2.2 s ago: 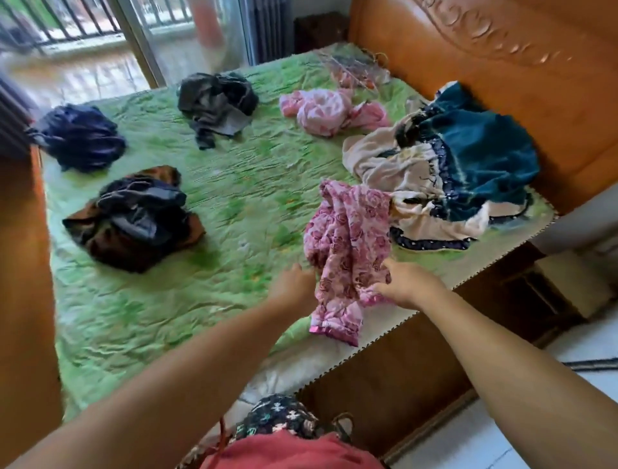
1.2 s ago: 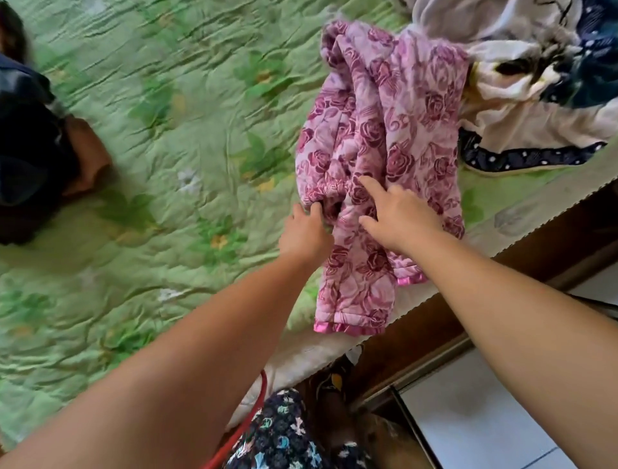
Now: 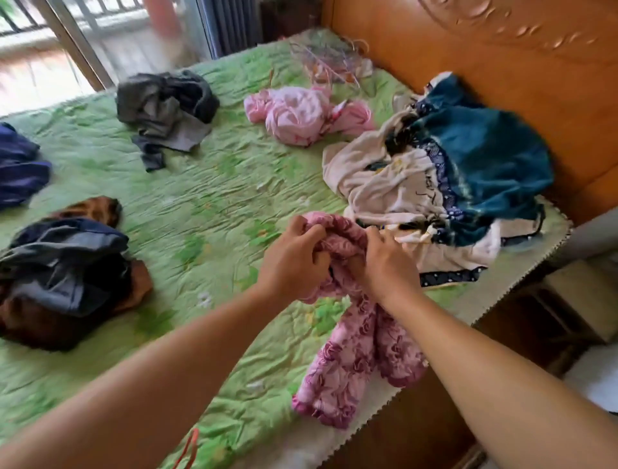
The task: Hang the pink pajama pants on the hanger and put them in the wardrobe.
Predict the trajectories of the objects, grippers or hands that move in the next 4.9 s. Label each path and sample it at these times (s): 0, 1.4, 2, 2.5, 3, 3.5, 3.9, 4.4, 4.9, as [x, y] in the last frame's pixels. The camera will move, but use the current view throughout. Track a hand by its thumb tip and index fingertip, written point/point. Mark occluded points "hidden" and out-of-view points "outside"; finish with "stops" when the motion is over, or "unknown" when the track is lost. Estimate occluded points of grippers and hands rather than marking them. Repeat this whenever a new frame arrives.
pink floral pajama pants: [352, 309] outside hidden hidden hidden hidden hidden hidden hidden

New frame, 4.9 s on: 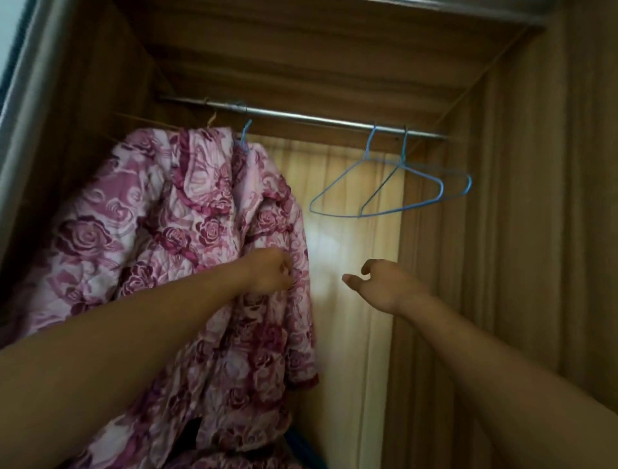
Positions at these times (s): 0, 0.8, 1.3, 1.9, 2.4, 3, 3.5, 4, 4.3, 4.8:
pink floral pajama pants: [232, 461] [232, 461] [232, 461] [232, 461] [232, 461] outside outside outside outside outside
light blue wire hanger: [372, 189] [372, 189] [367, 186] [372, 180] [303, 265] [210, 407] [251, 427] [264, 437] [287, 398] [315, 394]
left hand: [293, 279]/[289, 274] [300, 232]/[303, 219] [296, 225]/[297, 212] [295, 217]/[288, 202] [293, 219]/[293, 234] [231, 350]/[221, 361] [260, 395]/[257, 405] [279, 406]/[274, 400] outside/[269, 442] [206, 409]/[204, 394]
right hand: [344, 272]/[365, 276] [421, 182]/[438, 172] [424, 183]/[424, 186] [452, 135]/[446, 142] [411, 209]/[406, 222] outside [307, 411]/[311, 405] [304, 435]/[308, 415] [325, 418]/[327, 391] [359, 424]/[354, 401]

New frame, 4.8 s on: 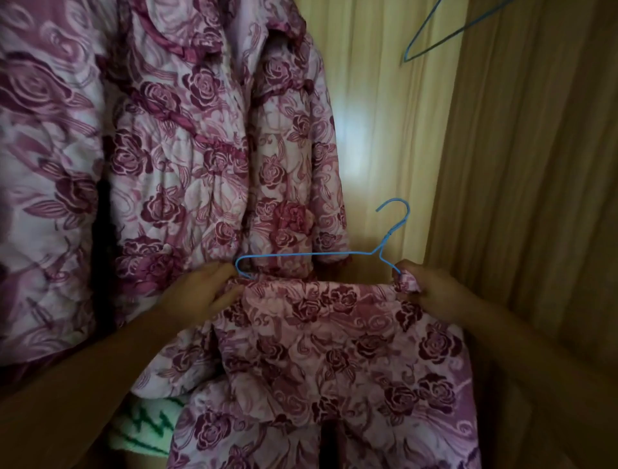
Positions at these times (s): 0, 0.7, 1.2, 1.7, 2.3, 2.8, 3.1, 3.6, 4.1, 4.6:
pink floral pajama pants: [333, 382] [328, 347] [332, 257] [276, 186] [275, 161] [274, 146] [258, 168] [265, 182] [270, 215] [270, 215]
light blue wire hanger: [352, 271] [330, 235] [366, 125] [327, 35] outside outside outside outside outside hidden
left hand: [242, 288]/[239, 275] [280, 229]/[274, 231] [281, 121]/[262, 74] outside outside outside outside outside [298, 217]/[280, 221] [289, 398]/[276, 395]
right hand: [401, 295]/[395, 276] [389, 275]/[398, 254] [430, 155]/[435, 153] [374, 84]/[385, 99] [349, 51]/[355, 50] [343, 66]/[346, 78] [324, 73]/[328, 69] [317, 80]/[323, 77] [373, 226]/[378, 224] [380, 385]/[383, 386]

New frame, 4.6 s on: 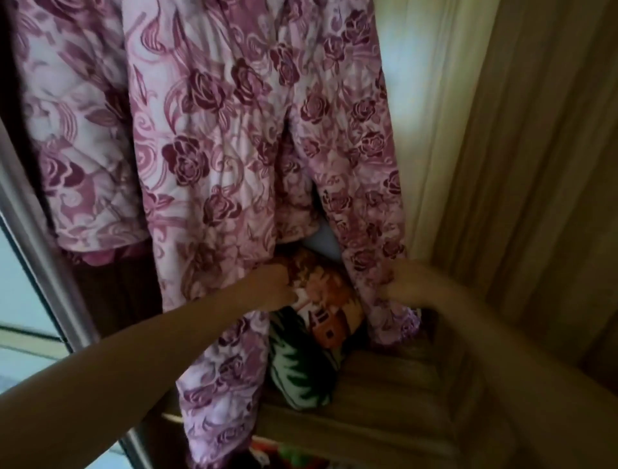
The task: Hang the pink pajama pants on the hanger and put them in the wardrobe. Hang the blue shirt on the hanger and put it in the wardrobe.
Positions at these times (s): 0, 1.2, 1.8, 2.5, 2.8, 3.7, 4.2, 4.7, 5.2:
left hand: [295, 296]/[285, 294] outside unknown
right hand: [375, 293]/[380, 296] outside unknown

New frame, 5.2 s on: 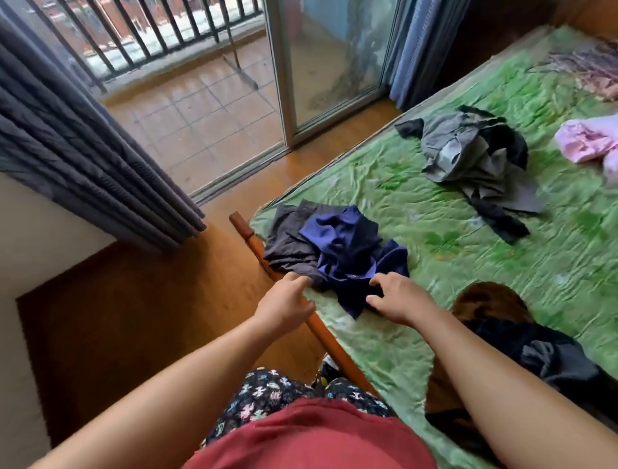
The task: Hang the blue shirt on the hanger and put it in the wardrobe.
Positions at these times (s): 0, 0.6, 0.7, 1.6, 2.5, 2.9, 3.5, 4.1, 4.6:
blue button-up shirt: [352, 251] [352, 251] [352, 251] [366, 240] [513, 124] [537, 88] [552, 203] outside hidden
left hand: [312, 301]/[314, 279] [323, 277]/[328, 268] [327, 275]/[334, 267] [362, 229]/[358, 229] outside outside outside unknown
right hand: [367, 296]/[372, 283] [368, 278]/[375, 273] [369, 276]/[373, 270] [397, 243]/[398, 246] [575, 101]/outside [546, 88]/[581, 76] outside unknown

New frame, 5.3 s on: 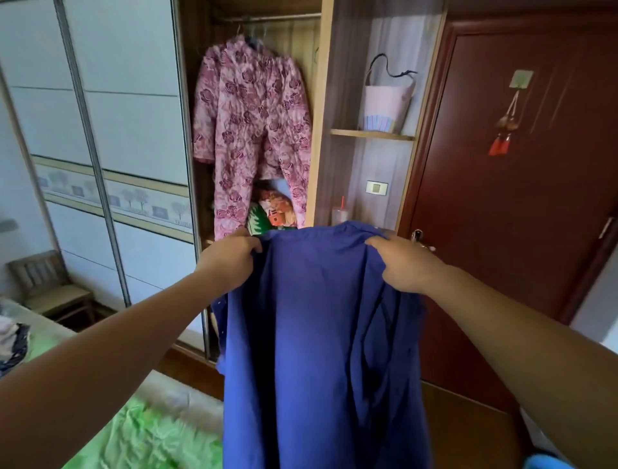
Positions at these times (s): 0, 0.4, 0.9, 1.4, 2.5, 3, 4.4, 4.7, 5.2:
blue button-up shirt: [323, 348] [298, 278] [290, 240] [276, 214] [269, 185] [275, 169] [275, 217] [275, 217] hidden
left hand: [248, 251]/[261, 248] [246, 221]/[255, 215] [240, 193]/[243, 186] [236, 172]/[241, 165] [256, 156]/[264, 151] [273, 140]/[281, 133] [278, 177]/[281, 178] [287, 143]/[292, 141] [290, 104]/[296, 97]
right hand: [388, 263]/[365, 244] [348, 226]/[330, 215] [313, 196]/[304, 190] [291, 179]/[283, 171] [299, 169]/[302, 160] [316, 143]/[318, 136] [300, 185]/[303, 185] [301, 143]/[308, 145] [304, 75]/[327, 71]

